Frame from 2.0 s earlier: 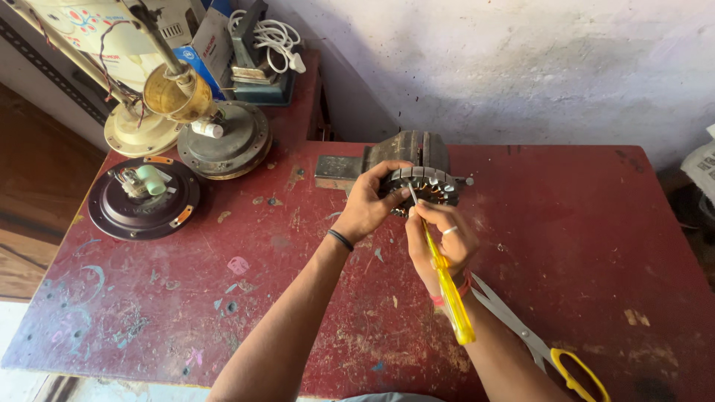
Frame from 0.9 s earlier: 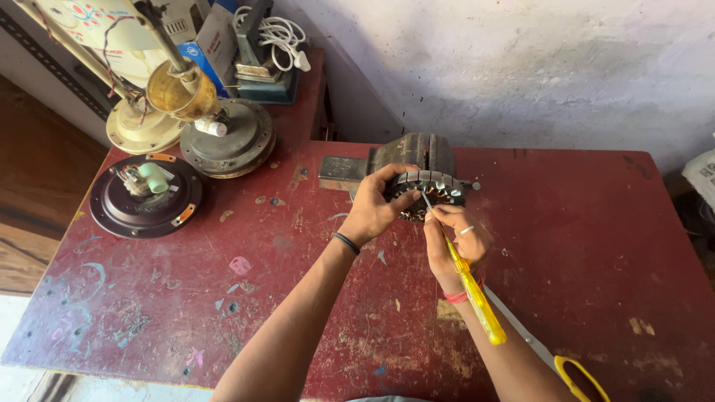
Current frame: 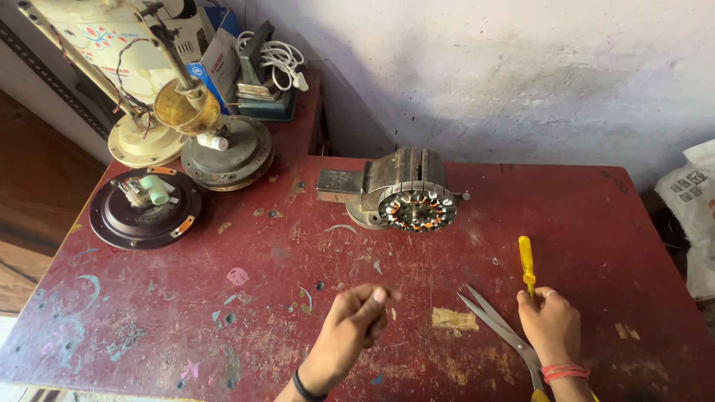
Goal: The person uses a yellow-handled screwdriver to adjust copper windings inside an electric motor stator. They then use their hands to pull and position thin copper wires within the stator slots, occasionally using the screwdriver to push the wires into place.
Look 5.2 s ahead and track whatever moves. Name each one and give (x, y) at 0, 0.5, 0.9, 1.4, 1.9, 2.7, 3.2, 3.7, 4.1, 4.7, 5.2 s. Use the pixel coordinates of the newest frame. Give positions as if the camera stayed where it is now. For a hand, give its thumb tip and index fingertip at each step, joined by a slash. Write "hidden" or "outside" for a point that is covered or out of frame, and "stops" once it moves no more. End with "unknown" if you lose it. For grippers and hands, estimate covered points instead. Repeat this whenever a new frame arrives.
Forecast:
yellow-handled screwdriver: (530, 284) (483, 259) stops
thin copper wire: hidden (434, 316) (440, 340) (426, 278) (414, 229) (412, 268) (413, 269) (424, 268) (425, 271) (428, 282) (430, 281)
left hand: (381, 291)/(399, 302) (428, 394)/(447, 394) (393, 334)/(407, 319) (427, 228)/(427, 212) (406, 204)/(413, 207) (407, 197)/(410, 208) (417, 204)/(425, 215) (422, 216)/(430, 229) (417, 230)/(424, 244) (419, 236)/(426, 247) (423, 235)/(430, 242)
right hand: (522, 291)/(530, 297) (459, 258)/(450, 260) (423, 273)/(418, 270) (430, 271)/(426, 273) (416, 188)/(416, 189) (413, 173)/(413, 177) (415, 177)/(414, 181) (415, 175)/(413, 179) (414, 176)/(412, 178) (404, 210)/(416, 166) (405, 208)/(419, 166)

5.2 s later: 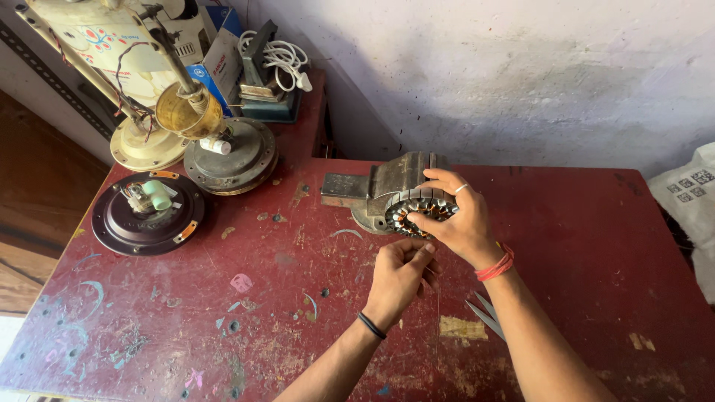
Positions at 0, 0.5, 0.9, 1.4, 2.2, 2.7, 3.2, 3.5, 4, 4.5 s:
yellow-handled screwdriver: (500, 248) (500, 248) (500, 248) (500, 248) (500, 248) (500, 248) (500, 248) (500, 248) (516, 294) (567, 243)
thin copper wire: (437, 293) (438, 293) (437, 290) (437, 280) (436, 255) (439, 259) (409, 301) (421, 270) stops
left hand: (430, 245)/(437, 252) (430, 252)/(437, 259) (424, 247)/(428, 244) (428, 240)/(429, 237) (421, 216)/(416, 188) (423, 217)/(417, 189) (425, 213)/(418, 191) (350, 197)/(347, 181) (299, 218)/(292, 228) (310, 211)/(304, 221)
right hand: (411, 217)/(426, 173) (412, 215)/(427, 173) (415, 214)/(428, 173) (415, 211)/(426, 182) (428, 232)/(428, 227) (437, 257)/(436, 256) (389, 374)/(392, 375) (468, 314)/(469, 309) (515, 321)/(517, 321) (514, 232)/(528, 221)

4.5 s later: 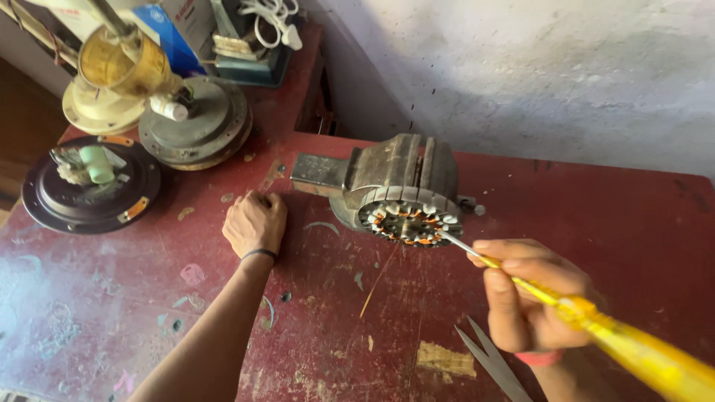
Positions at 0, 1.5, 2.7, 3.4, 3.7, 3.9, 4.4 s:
yellow-handled screwdriver: (575, 313) (430, 327) outside (526, 298) (485, 317) (468, 330) (484, 348)
left hand: (272, 192)/(266, 202) (266, 153)/(268, 165) stops
right hand: (502, 264)/(523, 254) (414, 270)/(422, 262) (494, 314)/(479, 278) (437, 245)/(440, 228) (423, 252)/(417, 240) (410, 266)/(412, 253) (430, 269)/(425, 251)

